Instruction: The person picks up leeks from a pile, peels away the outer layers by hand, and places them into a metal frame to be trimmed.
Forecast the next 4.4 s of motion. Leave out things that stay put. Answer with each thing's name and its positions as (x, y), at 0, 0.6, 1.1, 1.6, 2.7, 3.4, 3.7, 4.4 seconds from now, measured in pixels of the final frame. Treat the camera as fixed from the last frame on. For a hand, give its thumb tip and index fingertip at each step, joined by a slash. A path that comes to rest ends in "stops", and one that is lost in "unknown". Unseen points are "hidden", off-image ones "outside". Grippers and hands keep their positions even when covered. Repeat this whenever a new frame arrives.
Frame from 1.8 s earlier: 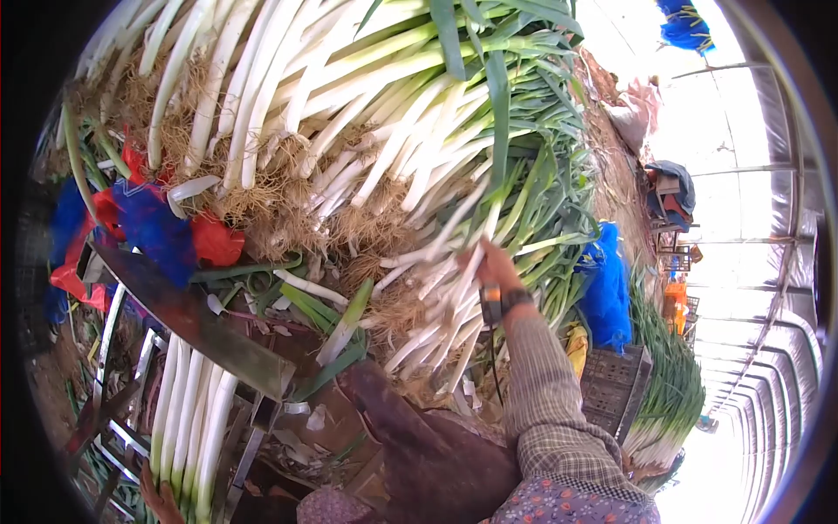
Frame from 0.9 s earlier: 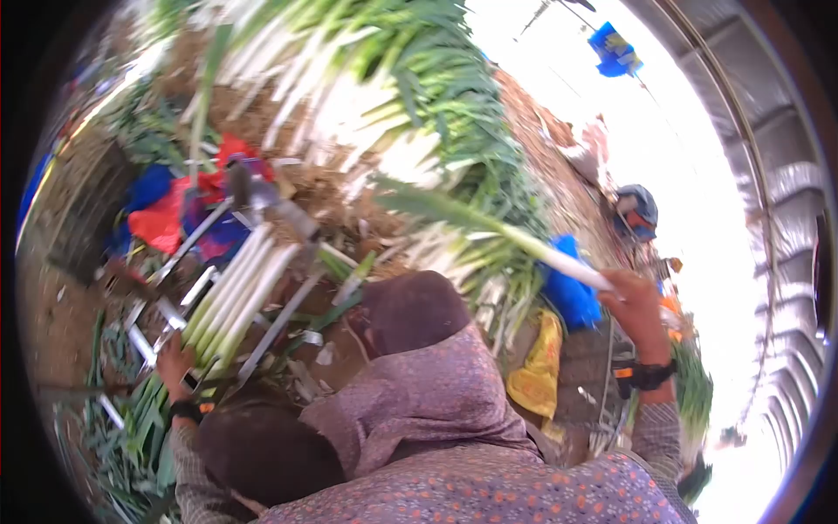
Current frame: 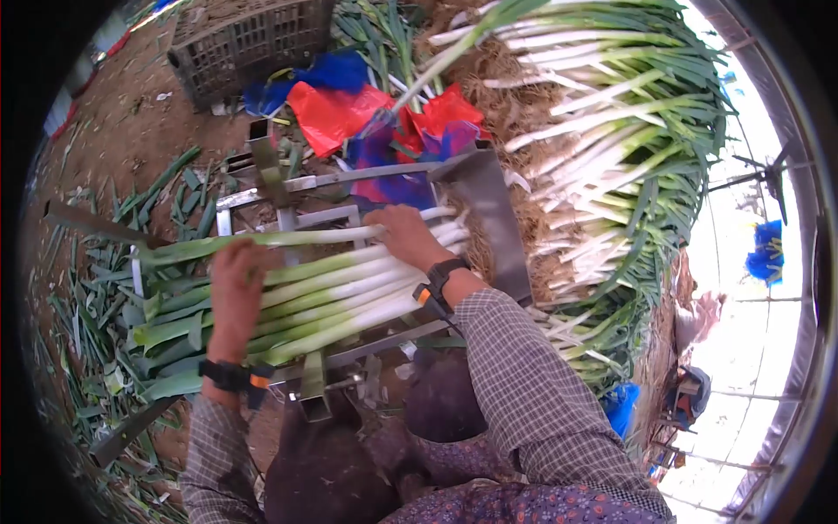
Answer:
leek with green leaves: (299, 238) (343, 236) stops
leek with long dark leaves: hidden hidden hidden hidden (573, 350) (554, 312) stops
left hand: (262, 272)/(262, 248) (262, 274)/(260, 252) (254, 266)/(249, 249) (242, 274)/(243, 251) (246, 262)/(239, 249) (253, 263)/(245, 249) (258, 264)/(250, 248) (263, 265)/(255, 246)
right hand: (381, 234)/(366, 222) (584, 312)/(583, 305) (563, 302)/(565, 303) (569, 286)/(562, 295) (579, 360)/(561, 354) (557, 388)/(558, 386) (549, 328)/(550, 322) (528, 310)/(529, 312)

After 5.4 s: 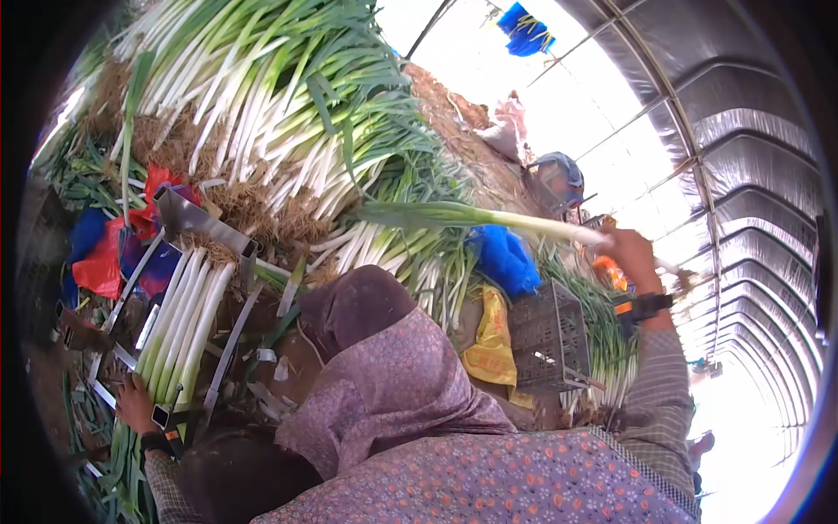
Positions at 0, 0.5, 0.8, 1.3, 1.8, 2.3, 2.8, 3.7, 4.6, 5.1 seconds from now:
leek with long dark leaves: (511, 220) (176, 281) hidden (126, 362) (149, 359) (152, 348) stops
leek with green leaves: hidden hidden hidden hidden hidden (272, 94) (272, 94) (268, 75) (490, 35) hidden

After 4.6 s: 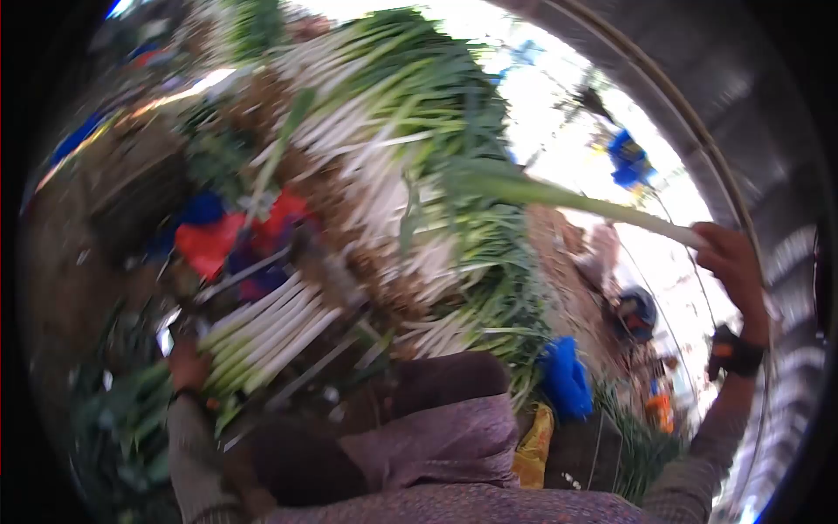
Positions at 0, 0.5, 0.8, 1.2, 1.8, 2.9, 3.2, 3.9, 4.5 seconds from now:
leek with green leaves: (602, 208) (101, 327) (187, 335) (187, 335) (240, 308) (240, 308) (240, 308) hidden hidden
long leek with loose outer skin: hidden hidden hidden hidden hidden (525, 256) (618, 259) (773, 298) (728, 342)
left hand: (206, 358)/(190, 333) (204, 357)/(189, 340) (200, 355)/(189, 338) (182, 344)/(177, 331) (193, 350)/(185, 336) (190, 352)/(182, 338) (189, 350)/(185, 335) (502, 328)/(516, 219) (688, 347)/(679, 311)
right hand: (701, 255)/(693, 231) (180, 290)/(166, 267) (225, 310)/(217, 302) (266, 288)/(259, 285) (320, 239)/(313, 235) (546, 299)/(553, 276) (682, 303)/(688, 283) (813, 282)/(810, 250) (796, 341)/(790, 319)

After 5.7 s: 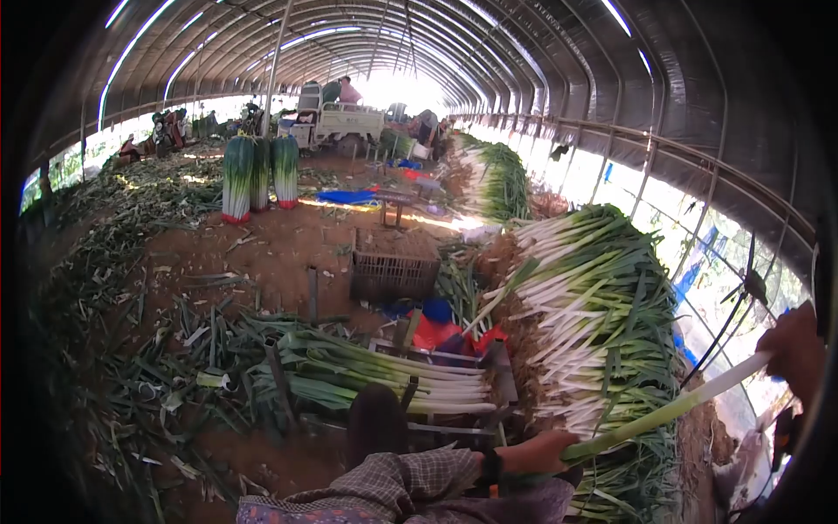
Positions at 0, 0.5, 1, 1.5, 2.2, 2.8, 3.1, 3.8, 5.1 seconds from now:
long leek with loose outer skin: (655, 419) (562, 156) (387, 253) (394, 332) (396, 357) (414, 359) stops
thick leek with bushy roots: hidden hidden hidden hidden hidden hidden hidden (570, 302) (499, 283)
left hand: (571, 460)/(584, 440) (444, 192)/(445, 166) (308, 251)/(317, 238) (335, 315)/(342, 310) (378, 350)/(386, 345) (383, 359)/(387, 354) (387, 361)/(386, 354) (392, 358)/(390, 351) (463, 271)/(472, 282)
right hand: (773, 365)/(765, 346) (728, 188)/(718, 160) (496, 266)/(486, 249) (459, 347)/(454, 338) (449, 364)/(449, 362) (459, 359)/(456, 354) (523, 348)/(522, 347) (555, 317)/(557, 312) (479, 314)/(483, 299)

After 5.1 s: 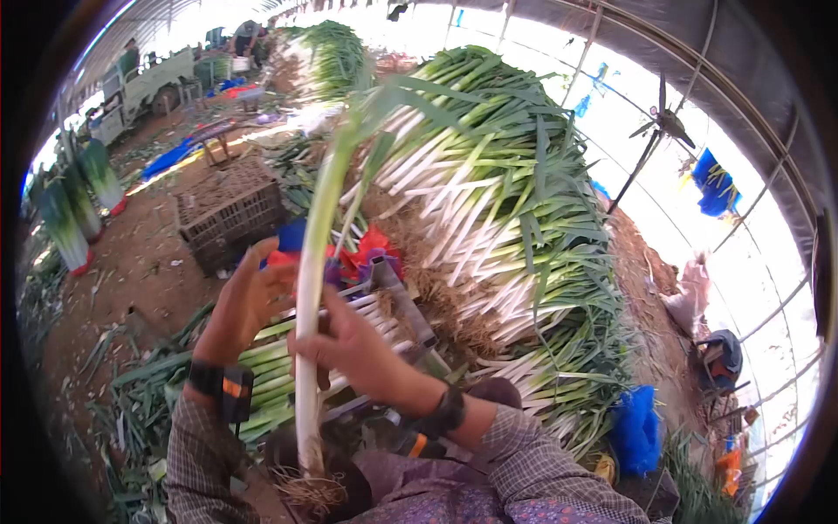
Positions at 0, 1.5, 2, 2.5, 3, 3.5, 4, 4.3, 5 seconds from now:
long leek with loose outer skin: (294, 327) (294, 327) (282, 328) (269, 328) (255, 329) (270, 318) (270, 318) hidden hidden
thick leek with bushy roots: (314, 249) (228, 333) (193, 331) (235, 344) (174, 304) (262, 325) (267, 334) (270, 332) (281, 331)
left hand: (252, 252)/(282, 249) (161, 298)/(165, 300) (192, 302)/(192, 308) (145, 323)/(153, 310) (250, 331)/(242, 318) (275, 345)/(273, 334) (269, 347)/(268, 336) (258, 334)/(258, 326) (263, 342)/(260, 330)
right hand: (302, 339)/(302, 287) (441, 465)/(438, 461) (348, 366)/(334, 341) (383, 352)/(371, 328) (266, 280)/(258, 268) (310, 314)/(302, 306) (331, 309)/(337, 310) (332, 311)/(339, 312) (353, 257)/(351, 253)

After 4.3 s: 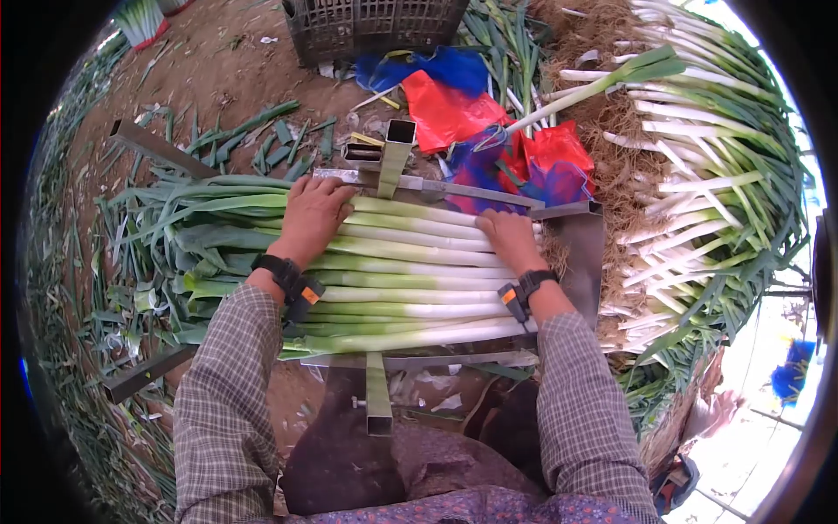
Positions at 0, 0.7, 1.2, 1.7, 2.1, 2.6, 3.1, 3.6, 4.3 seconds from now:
thick leek with bushy roots: (367, 206) (386, 210) (386, 210) (386, 210) (386, 210) hidden hidden hidden hidden
leek with short-cut leaves: (583, 94) (583, 94) (587, 92) (665, 29) hidden hidden outside outside outside
left hand: (346, 204)/(353, 190) (348, 219)/(351, 196) (354, 216)/(351, 191) (351, 217)/(351, 191) (625, 297)/outside unknown
right hand: (479, 221)/(486, 223) (589, 197)/(585, 184) (565, 99)/(564, 102) (634, 42)/(632, 31) unknown

